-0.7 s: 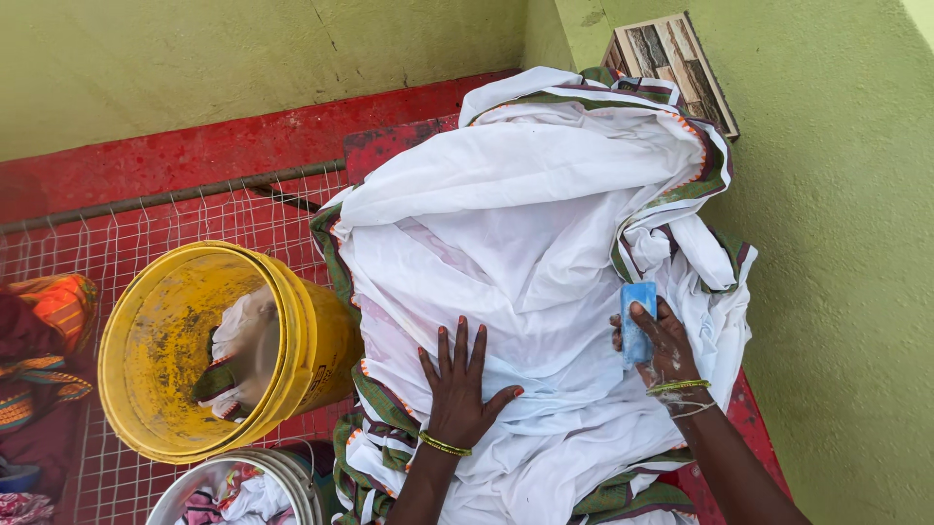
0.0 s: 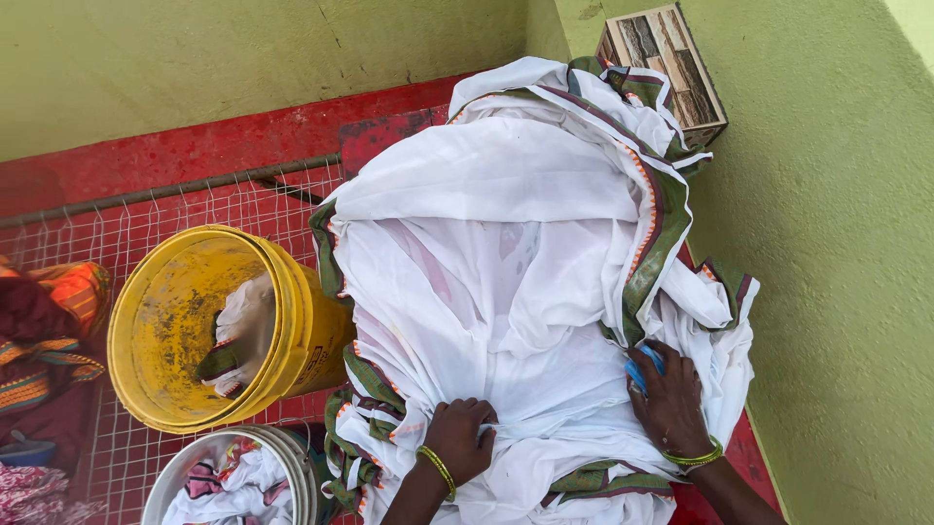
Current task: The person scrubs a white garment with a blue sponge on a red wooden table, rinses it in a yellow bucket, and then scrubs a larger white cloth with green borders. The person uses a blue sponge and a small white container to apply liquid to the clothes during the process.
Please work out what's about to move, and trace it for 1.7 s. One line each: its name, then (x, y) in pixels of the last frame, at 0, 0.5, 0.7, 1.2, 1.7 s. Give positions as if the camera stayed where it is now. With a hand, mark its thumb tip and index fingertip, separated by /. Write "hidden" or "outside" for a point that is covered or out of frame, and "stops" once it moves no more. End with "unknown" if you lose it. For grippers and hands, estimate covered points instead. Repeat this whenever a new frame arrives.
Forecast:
white cloth with green borders: (525, 299) (530, 307) (528, 298) (541, 284) (556, 277)
blue soap bar: (644, 366) (598, 210) (624, 212) (507, 321) (456, 407)
left hand: (491, 434)/(492, 421) (515, 454)/(527, 398) (527, 463)/(540, 414) (541, 479)/(553, 440) (545, 468)/(555, 446)
right hand: (630, 386)/(632, 349) (598, 215)/(586, 189) (604, 207)/(627, 180) (497, 340)/(494, 308) (459, 435)/(436, 419)

